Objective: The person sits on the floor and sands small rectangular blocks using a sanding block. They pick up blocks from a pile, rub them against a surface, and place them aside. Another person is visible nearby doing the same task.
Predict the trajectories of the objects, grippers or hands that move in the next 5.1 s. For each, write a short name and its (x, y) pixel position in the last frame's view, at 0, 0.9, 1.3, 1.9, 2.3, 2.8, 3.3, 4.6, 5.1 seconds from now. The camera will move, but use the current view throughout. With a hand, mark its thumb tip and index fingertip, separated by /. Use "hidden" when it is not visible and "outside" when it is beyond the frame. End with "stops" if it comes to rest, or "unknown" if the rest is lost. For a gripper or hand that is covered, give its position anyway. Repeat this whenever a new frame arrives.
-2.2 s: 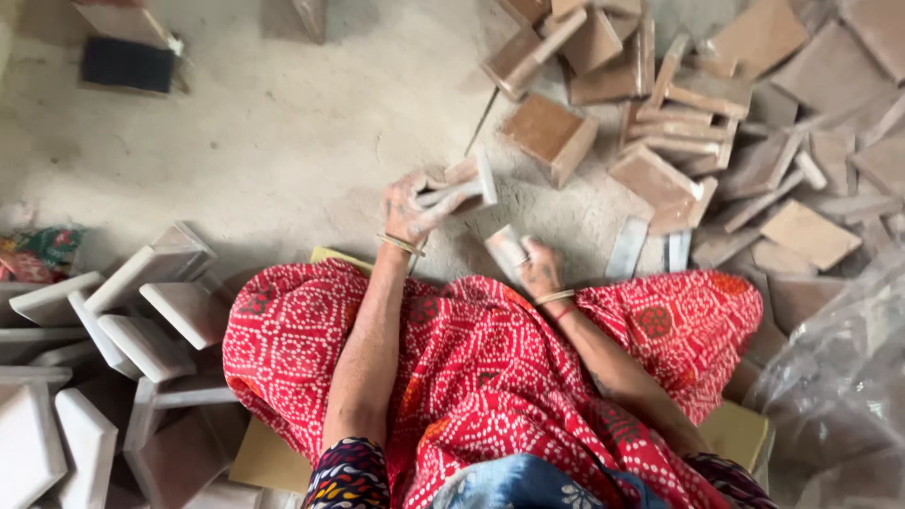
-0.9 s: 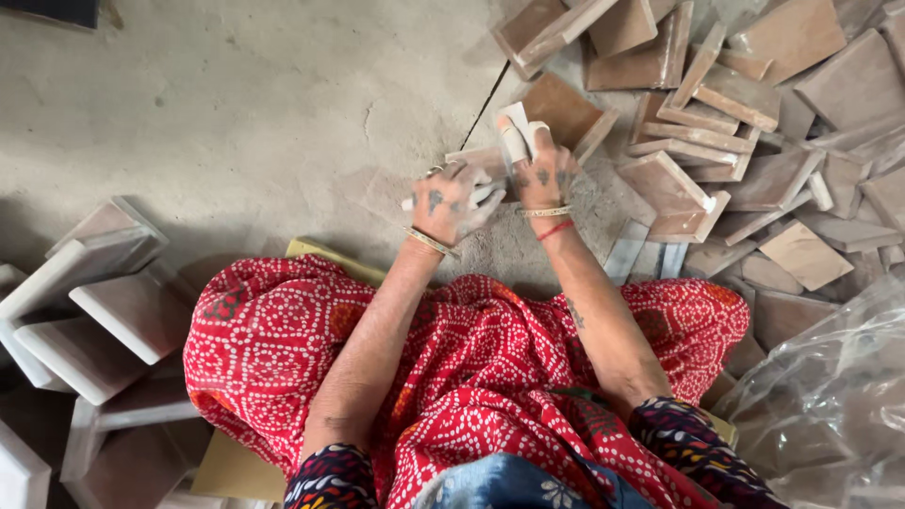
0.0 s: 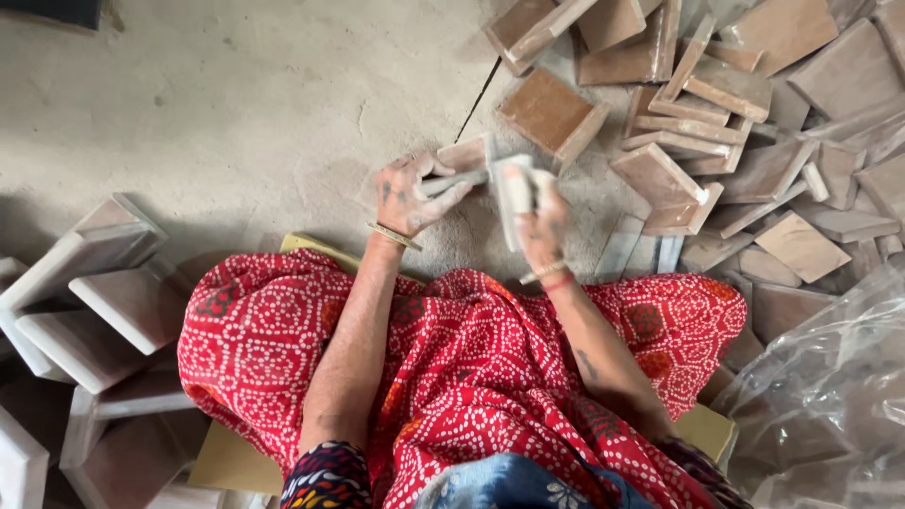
T-shaped brown block: (464, 164) (441, 163) (428, 174) (427, 181) (412, 176) (424, 163) (458, 175) (443, 167) (434, 170)
pale blue sandpaper piece: (509, 201) (493, 231) (465, 209) (461, 152) (436, 123) (466, 218) (494, 190) (454, 180) (449, 166)
left hand: (465, 186)/(443, 177) (435, 149)/(421, 147) (424, 156)/(405, 149) (422, 165)/(401, 151) (409, 156)/(377, 140) (418, 140)/(387, 126) (447, 142)/(442, 115) (397, 135)/(434, 134) (434, 152)/(427, 137)
right hand: (518, 187)/(524, 173) (503, 214)/(508, 208) (472, 196)/(486, 192) (471, 149)/(476, 136) (444, 120)/(442, 96) (477, 210)/(476, 210) (487, 197)/(491, 174) (442, 231)/(461, 183) (425, 205)/(431, 182)

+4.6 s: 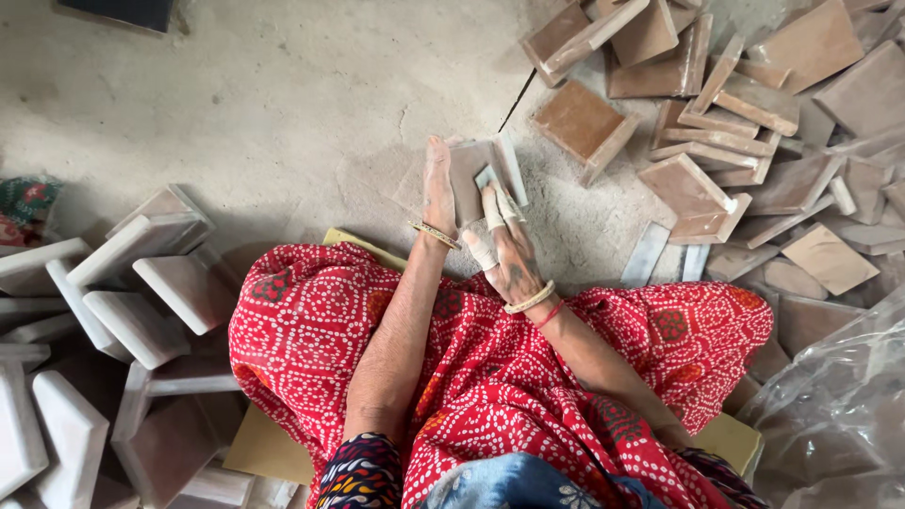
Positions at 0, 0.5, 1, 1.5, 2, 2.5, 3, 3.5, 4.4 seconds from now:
T-shaped brown block: (474, 173) (463, 176) (457, 160) (463, 165) (458, 168) (523, 132) (539, 114) (550, 99) (489, 170)
pale blue sandpaper piece: (488, 184) (480, 172) (477, 163) (434, 153) (457, 153) (531, 123) (552, 74) (560, 68) (506, 156)
left hand: (433, 140)/(465, 141) (464, 159)/(458, 144) (418, 125)/(448, 127) (395, 119)/(443, 116) (410, 129)/(461, 124) (488, 83)/(524, 92) (519, 52)/(553, 68) (536, 55)/(555, 48) (508, 179)/(483, 146)
right hand: (474, 232)/(494, 187) (457, 208)/(461, 187) (461, 184)/(466, 173) (418, 179)/(416, 170) (432, 189)/(426, 185) (517, 151)/(512, 148) (559, 108)/(553, 104) (584, 79)/(579, 73) (522, 182)/(516, 170)

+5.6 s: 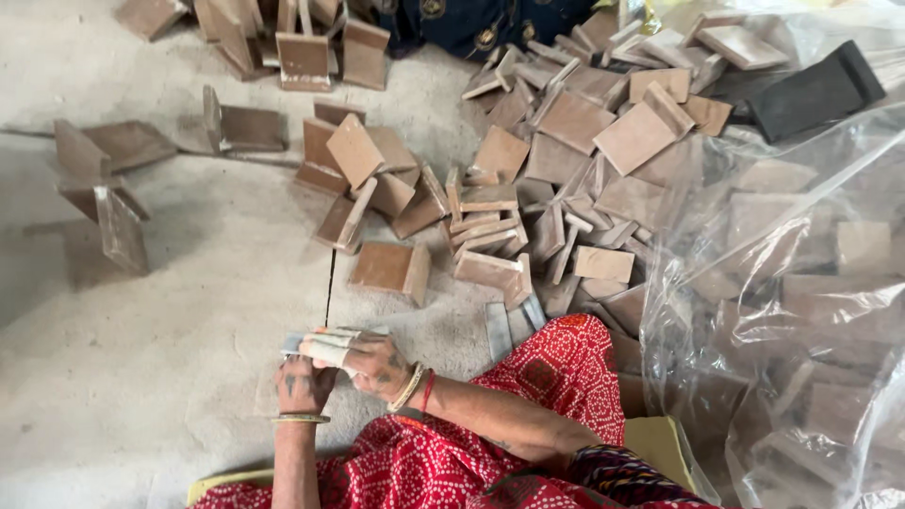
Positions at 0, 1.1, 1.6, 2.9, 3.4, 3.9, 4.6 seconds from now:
T-shaped brown block: (322, 362) (345, 356) (384, 346) (374, 346) (358, 347) (373, 341) (377, 290)
pale blue sandpaper piece: (300, 345) (327, 326) (331, 333) (312, 346) (343, 340) (342, 315) (389, 295)
left hand: (342, 352)/(324, 341) (358, 337)/(342, 326) (311, 339)/(342, 310) (292, 339)/(321, 315) (325, 326)/(328, 318) (333, 321)/(332, 319) (348, 266)/(337, 258)
right hand: (342, 358)/(324, 347) (362, 342)/(344, 333) (355, 371)/(343, 337) (314, 350)/(300, 328) (353, 358)/(357, 326) (355, 340)/(351, 322) (374, 313)/(363, 289)

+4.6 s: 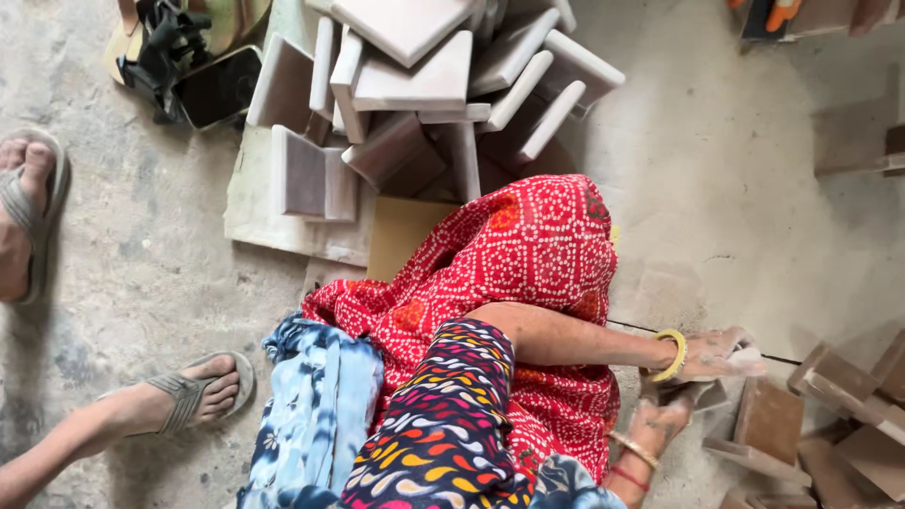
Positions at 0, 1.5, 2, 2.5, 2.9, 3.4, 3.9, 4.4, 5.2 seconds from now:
T-shaped brown block: (711, 382) (662, 364) (635, 334) (637, 329) (619, 354) (626, 369) (628, 366) (658, 355) (662, 365)
pale blue sandpaper piece: (703, 394) (647, 353) (639, 332) (681, 317) (678, 347) (661, 372) (660, 360) (701, 397) (703, 386)
left hand: (761, 365)/(759, 344) (705, 332)/(698, 334) (670, 311)/(665, 311) (665, 315)/(652, 309) (611, 357)/(653, 343) (602, 365)/(649, 368) (601, 369)/(634, 369) (648, 347)/(671, 330) (642, 363)/(671, 346)
right hand: (683, 372)/(713, 365) (590, 374)/(648, 362) (610, 355)/(642, 337) (637, 333)/(676, 314) (635, 369)/(686, 354) (634, 380)/(658, 363) (621, 404)/(662, 384) (662, 404)/(688, 404) (638, 410)/(670, 392)

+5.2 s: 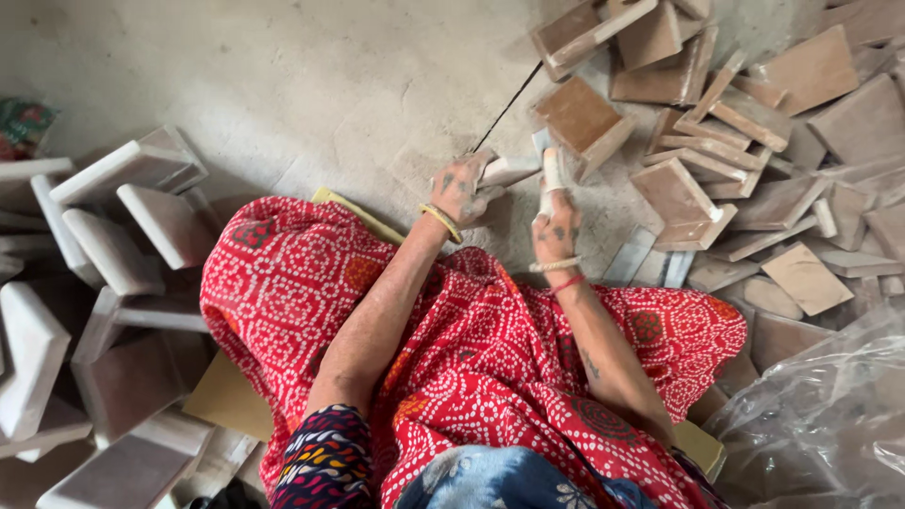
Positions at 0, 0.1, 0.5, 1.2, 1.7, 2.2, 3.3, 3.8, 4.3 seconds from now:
T-shaped brown block: (509, 173) (499, 173) (515, 174) (476, 179) (478, 167) (481, 175) (475, 183) (466, 175) (460, 158)
pale blue sandpaper piece: (543, 146) (516, 151) (558, 187) (490, 156) (470, 143) (473, 158) (470, 163) (479, 138) (459, 138)
left hand: (501, 189)/(495, 156) (498, 188)/(495, 156) (481, 193)/(485, 167) (478, 218)/(443, 149) (478, 219)/(437, 154) (475, 222)/(444, 165) (471, 214)/(443, 169) (472, 218)/(438, 169) (468, 202)/(427, 148)
right hand: (541, 212)/(537, 177) (531, 219)/(526, 184) (561, 212)/(561, 188) (511, 209)/(503, 169) (498, 201)/(485, 179) (516, 200)/(503, 180) (517, 214)/(506, 186) (510, 200)/(499, 176) (489, 199)/(472, 178)

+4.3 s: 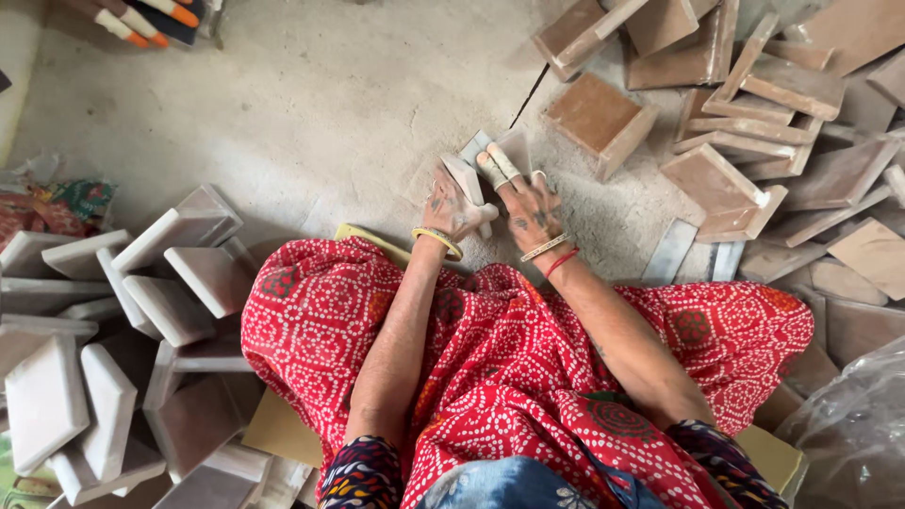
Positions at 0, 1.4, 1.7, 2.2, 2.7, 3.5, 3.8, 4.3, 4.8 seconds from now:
T-shaped brown block: (481, 170) (479, 178) (480, 178) (477, 185) (488, 178) (499, 176) (499, 169) (506, 171) (493, 174)
pale blue sandpaper piece: (478, 150) (457, 151) (458, 153) (466, 151) (516, 124) (529, 123) (485, 152) (535, 125) (535, 137)
left hand: (494, 212)/(447, 164) (487, 232)/(451, 177) (486, 235)/(456, 174) (489, 231)/(445, 173) (493, 232)/(448, 178) (505, 228)/(453, 171) (509, 214)/(469, 157) (510, 220)/(476, 162) (493, 229)/(464, 164)
right hand: (515, 206)/(496, 187) (506, 196)/(486, 181) (506, 199)/(488, 184) (520, 196)/(498, 174) (528, 189)/(512, 165) (545, 190)/(537, 169) (526, 198)/(508, 179) (553, 195)/(537, 171) (537, 170)/(536, 152)

